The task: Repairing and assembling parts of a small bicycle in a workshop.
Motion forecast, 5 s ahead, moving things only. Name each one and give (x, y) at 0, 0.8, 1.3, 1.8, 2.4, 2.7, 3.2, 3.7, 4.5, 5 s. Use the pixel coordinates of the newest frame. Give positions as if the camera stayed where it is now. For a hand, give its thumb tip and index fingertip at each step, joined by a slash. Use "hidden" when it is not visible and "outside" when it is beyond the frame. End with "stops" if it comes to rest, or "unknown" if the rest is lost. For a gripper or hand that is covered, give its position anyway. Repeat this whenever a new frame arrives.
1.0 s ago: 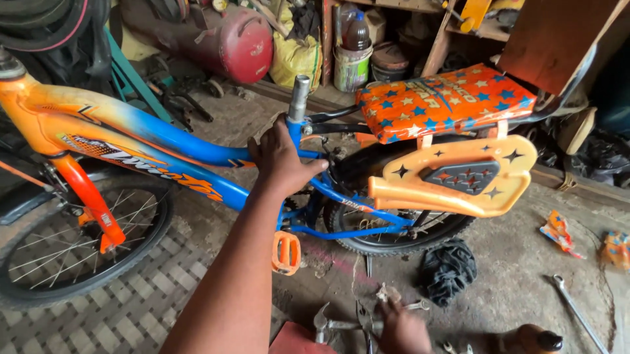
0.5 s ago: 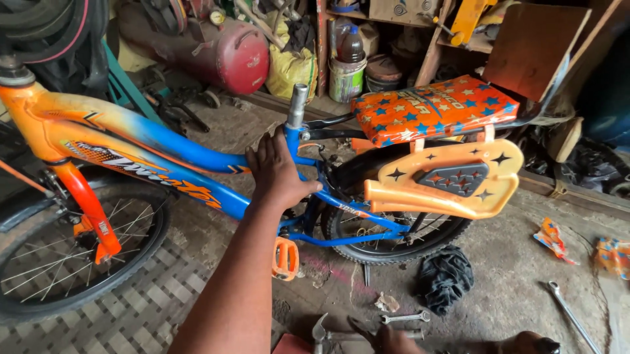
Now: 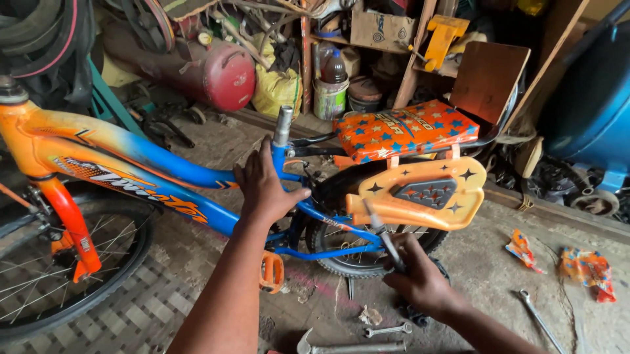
orange plastic footrest guard: (418, 194) (493, 113) (502, 114) (468, 130) (453, 134) (452, 132) (455, 132) (459, 131) (457, 138) (473, 144)
dark-handled pliers: (385, 237) (438, 106) (444, 103) (419, 240) (370, 217) (368, 212) (369, 210) (370, 210) (363, 215) (382, 266)
left hand: (307, 193)/(264, 137) (352, 184)/(302, 149) (378, 172)/(335, 124) (385, 142)/(354, 146) (384, 146)/(350, 135) (384, 146)/(350, 137) (383, 145)/(351, 138) (383, 145)/(350, 135) (382, 153)/(351, 139) (384, 166)/(353, 140)
right hand: (385, 278)/(385, 251) (423, 169)/(441, 138) (431, 173)/(445, 115) (421, 260)/(419, 239) (399, 238)/(385, 224) (391, 228)/(377, 213) (395, 219)/(389, 209) (395, 213)/(385, 199) (387, 221)/(377, 213) (389, 283)/(396, 278)

